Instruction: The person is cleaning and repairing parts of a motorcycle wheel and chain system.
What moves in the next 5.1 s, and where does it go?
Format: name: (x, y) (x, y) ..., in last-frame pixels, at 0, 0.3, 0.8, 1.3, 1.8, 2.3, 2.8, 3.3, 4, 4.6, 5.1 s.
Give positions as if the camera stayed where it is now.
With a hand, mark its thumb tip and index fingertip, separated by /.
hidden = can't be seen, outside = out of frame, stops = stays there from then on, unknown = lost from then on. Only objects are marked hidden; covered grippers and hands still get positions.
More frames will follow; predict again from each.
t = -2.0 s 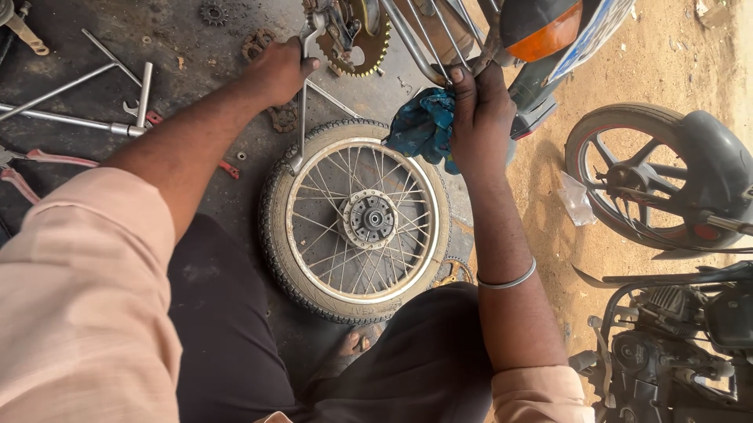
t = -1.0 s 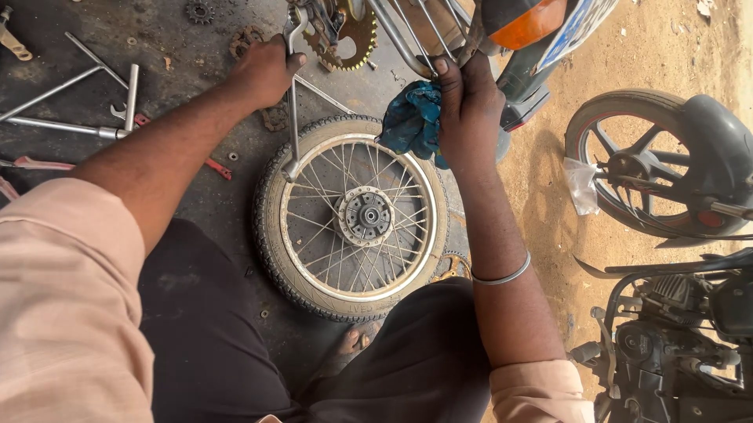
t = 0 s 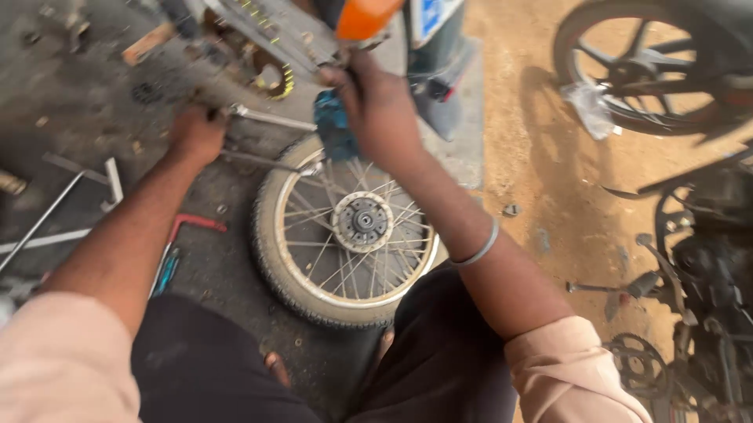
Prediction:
large offset ring spanner: (256, 159) (223, 159) (232, 163) (252, 152) (278, 121) (286, 136) (238, 129) (272, 137) (272, 138) (270, 138) (239, 133)
left hand: (224, 112)/(211, 116) (199, 140)/(187, 133) (226, 154)/(230, 163) (254, 137)/(240, 132) (268, 94)/(269, 106) (284, 115)/(252, 116) (252, 121)/(237, 114) (256, 96)/(261, 107) (255, 105)/(248, 111) (247, 99)/(258, 113) (241, 114)/(222, 112)
right hand: (326, 71)/(342, 65) (324, 65)/(342, 66) (315, 64)/(327, 54) (330, 70)/(349, 71) (327, 72)/(350, 75) (331, 67)/(352, 72) (330, 69)/(350, 72) (327, 67)/(350, 75) (333, 70)/(350, 76) (325, 72)/(348, 79) (330, 70)/(352, 74)

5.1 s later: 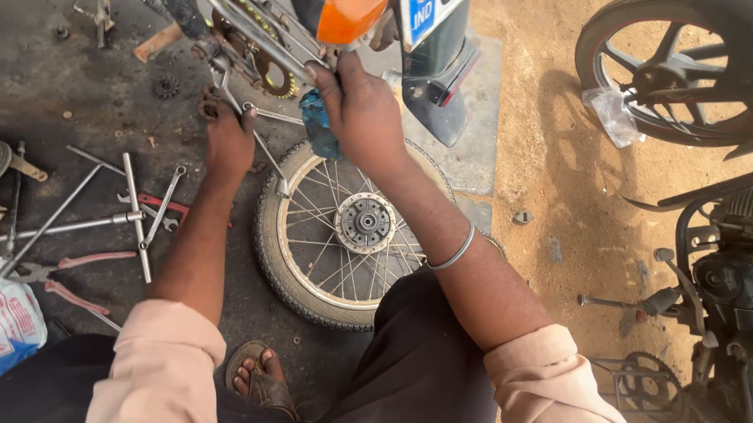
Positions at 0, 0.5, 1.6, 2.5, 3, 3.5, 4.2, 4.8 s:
large offset ring spanner: (251, 127) (269, 117) (258, 131) (245, 130) (266, 129) (241, 131) (264, 136) (272, 139)
blue patterned rag: (319, 125) (310, 102) (323, 124) (328, 130) (315, 114) (319, 116) (313, 117) (319, 127)
left hand: (252, 109)/(236, 107) (240, 74)/(256, 85) (254, 102)/(251, 109) (247, 109)/(238, 106) (234, 77)/(253, 91) (243, 110)/(234, 104) (247, 105)/(248, 106) (266, 114)/(247, 102)

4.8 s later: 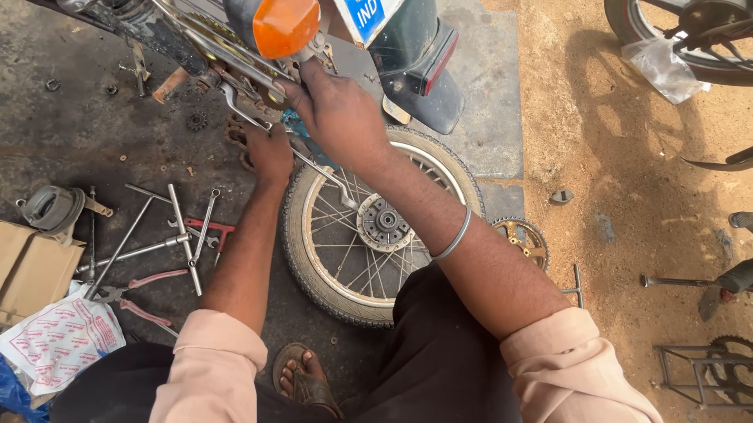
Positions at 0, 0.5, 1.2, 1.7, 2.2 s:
large offset ring spanner: (289, 148) (286, 146) (232, 234) (239, 217) (239, 217)
blue patterned rag: (301, 133) (307, 130) (372, 189) (263, 200) (265, 202)
left hand: (278, 126)/(261, 117) (281, 131)/(254, 119) (225, 209)/(203, 199) (256, 191)/(259, 159) (251, 189)/(257, 166)
right hand: (281, 87)/(308, 82) (285, 83)/(312, 80) (325, 160)/(340, 144) (253, 79)/(264, 62) (250, 33)/(254, 25)

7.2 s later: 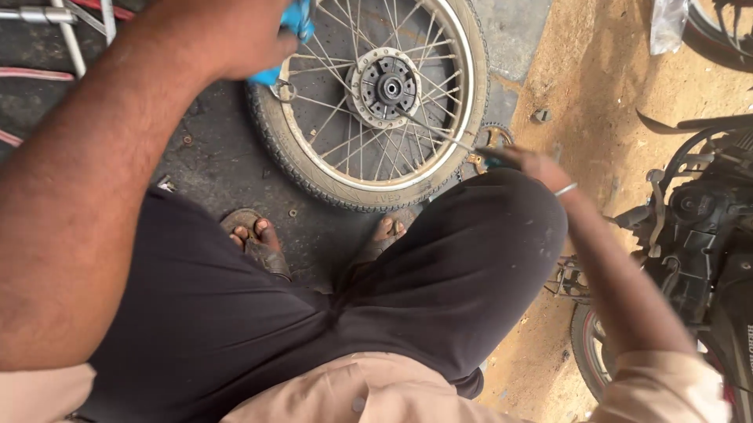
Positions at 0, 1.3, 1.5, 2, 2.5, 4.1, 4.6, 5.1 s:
blue patterned rag: hidden (315, 155) (322, 156) (325, 134) (323, 137) (288, 23) (231, 6) outside
teal-handled screwdriver: (465, 146) (426, 175) (438, 179) (431, 175) (422, 173) (389, 165) stops
black rubber hub damper: (388, 87) (388, 87) (388, 87) (386, 95) (383, 99) (132, 34) stops
right hand: (488, 173)/(476, 150) (433, 199)/(440, 185) (434, 196)/(439, 183) (451, 196)/(452, 185) (435, 195)/(441, 182) (419, 190)/(426, 179) (429, 201)/(433, 187) (578, 208)/(583, 205)

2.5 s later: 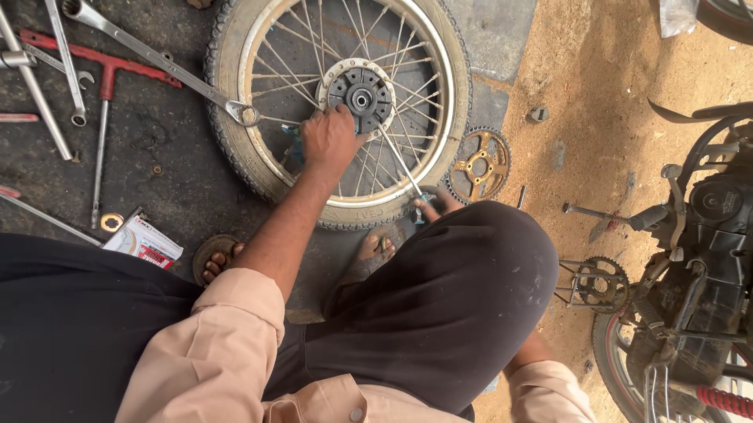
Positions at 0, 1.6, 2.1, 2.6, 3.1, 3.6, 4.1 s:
blue patterned rag: (294, 143) (239, 26) (162, 13) outside (346, 39) (478, 0) (483, 22)
teal-handled screwdriver: (408, 174) (310, 191) stops
black rubber hub damper: (359, 99) (78, 32) stops
left hand: (367, 137)/(339, 118) outside unknown
right hand: (418, 199)/(425, 185) (404, 194)/(411, 182) (413, 206)/(416, 191) (563, 218)/(568, 214) (325, 99)/(337, 14) unknown

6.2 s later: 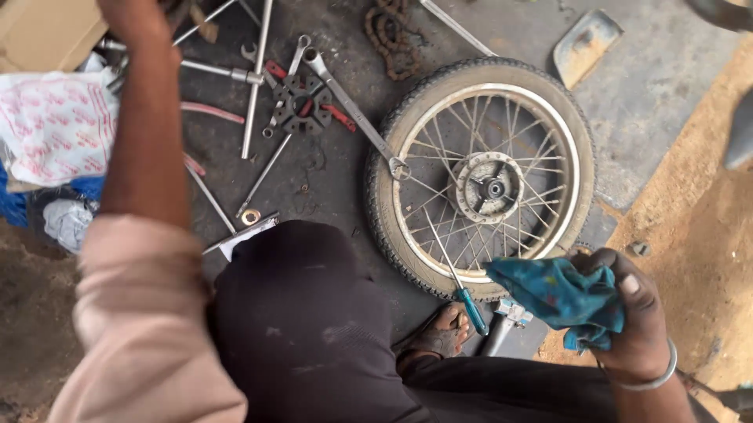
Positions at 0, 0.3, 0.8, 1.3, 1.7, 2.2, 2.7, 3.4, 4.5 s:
blue patterned rag: (562, 296) (514, 296) (456, 261) (472, 274) (499, 248) (483, 254) (467, 246) (490, 238) (468, 234)
brake backing plate with lever: (171, 14) (293, 78) (429, 185) (426, 176) (404, 171) (348, 150) (389, 174) (380, 97) (380, 97)
pair of brake shoes: hidden (318, 72) (461, 194) (463, 211) (485, 198) (484, 196) (455, 185) (460, 185) (455, 170)
left hand: outside (224, 41)/(235, 58) (421, 201)/(405, 190) (422, 163)/(415, 147) (399, 149)/(391, 132) (352, 139)/(351, 117) (458, 157)/(460, 142) (461, 186)/(456, 166) (460, 154)/(441, 138)
right hand: (621, 275)/(585, 263) (535, 287)/(543, 256) (428, 236)/(458, 223) (462, 239)/(456, 223) (499, 211)/(508, 191) (486, 215)/(500, 196) (480, 189)/(474, 194) (483, 188)/(498, 184) (485, 181)/(484, 167)

